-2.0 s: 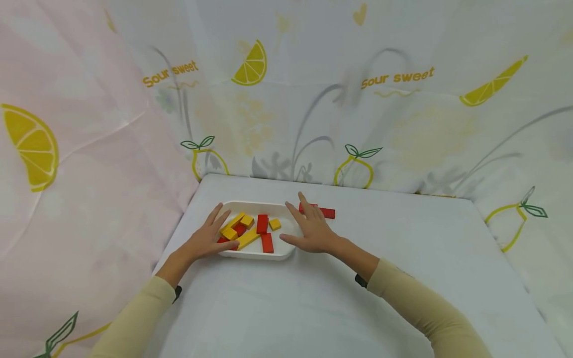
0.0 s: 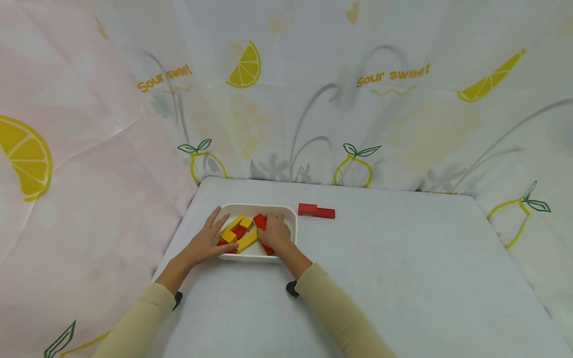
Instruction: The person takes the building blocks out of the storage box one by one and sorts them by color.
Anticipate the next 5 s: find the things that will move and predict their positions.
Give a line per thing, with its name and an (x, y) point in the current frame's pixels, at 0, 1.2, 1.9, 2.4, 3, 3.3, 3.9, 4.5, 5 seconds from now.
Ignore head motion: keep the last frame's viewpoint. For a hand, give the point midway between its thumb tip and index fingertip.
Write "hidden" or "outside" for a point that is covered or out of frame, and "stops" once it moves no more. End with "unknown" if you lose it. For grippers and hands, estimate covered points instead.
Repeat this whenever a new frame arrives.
red rectangular block: (261, 221) (260, 220) (256, 222) (254, 223) (251, 226) (251, 229) (250, 228) (252, 225) (279, 216)
right hand: (256, 225) (255, 222) (248, 225) (244, 225) (240, 228) (241, 228) (239, 232) (239, 226) (268, 219)

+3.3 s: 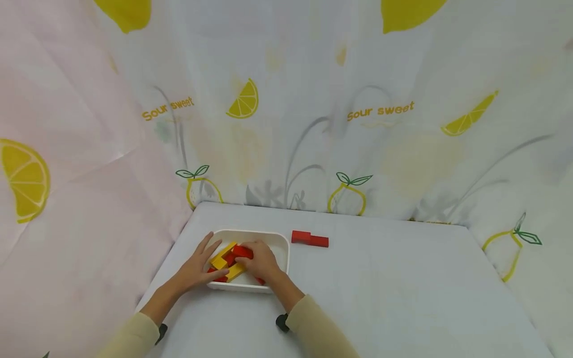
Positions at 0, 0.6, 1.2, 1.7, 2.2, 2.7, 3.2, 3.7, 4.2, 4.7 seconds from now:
red rectangular block: (243, 253) (242, 251) (244, 249) (271, 239) (303, 238) (331, 243) (341, 246) (341, 243) stops
right hand: (233, 251) (230, 255) (231, 249) (260, 242) (293, 240) (321, 245) (335, 250) (333, 246) stops

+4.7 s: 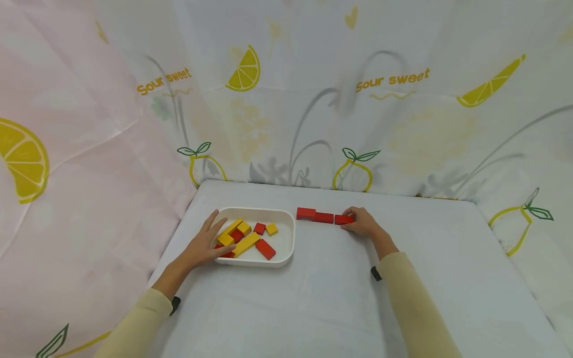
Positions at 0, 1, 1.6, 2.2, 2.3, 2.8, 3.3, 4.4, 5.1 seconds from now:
right hand: (339, 222) (337, 221) (337, 221) (337, 221) (337, 221) (338, 221) (336, 220) (337, 200) (299, 214)

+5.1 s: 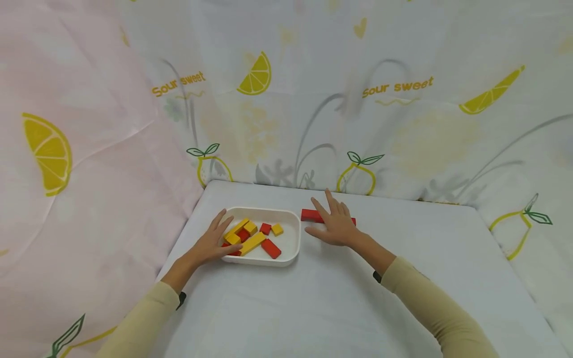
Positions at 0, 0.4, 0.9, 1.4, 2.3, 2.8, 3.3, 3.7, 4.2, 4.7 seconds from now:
red rectangular block: (270, 249) (270, 249) (270, 249) (270, 249) (269, 247) (268, 245) (267, 244) (265, 241) stops
right hand: (305, 215) (288, 228) (269, 238) (259, 239) (254, 242) (257, 247) (262, 250) (259, 245) (256, 242) (253, 241)

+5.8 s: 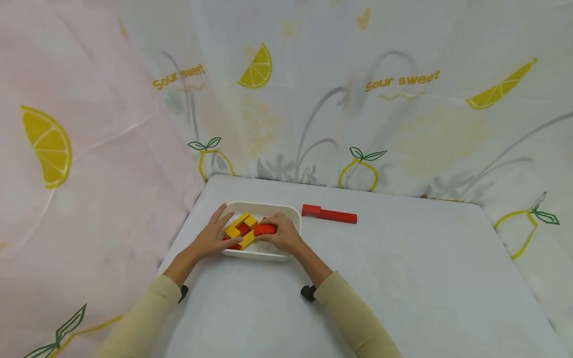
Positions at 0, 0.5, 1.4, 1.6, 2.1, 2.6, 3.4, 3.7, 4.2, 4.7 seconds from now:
red rectangular block: (265, 229) (265, 231) (265, 229) (265, 231) (264, 230) (265, 231) (264, 230) (264, 230) (283, 227) (315, 227)
right hand: (252, 233) (252, 233) (251, 232) (251, 233) (251, 234) (251, 234) (251, 232) (252, 232) (272, 229) (306, 230)

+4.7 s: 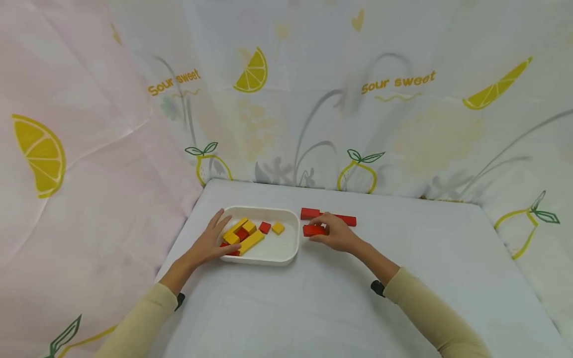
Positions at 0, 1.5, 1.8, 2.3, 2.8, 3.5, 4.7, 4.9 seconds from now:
red rectangular block: (314, 231) (367, 232) (367, 226) stops
right hand: (304, 233) (359, 236) (359, 230) (358, 224) (357, 224) (357, 223) (282, 229) (263, 234)

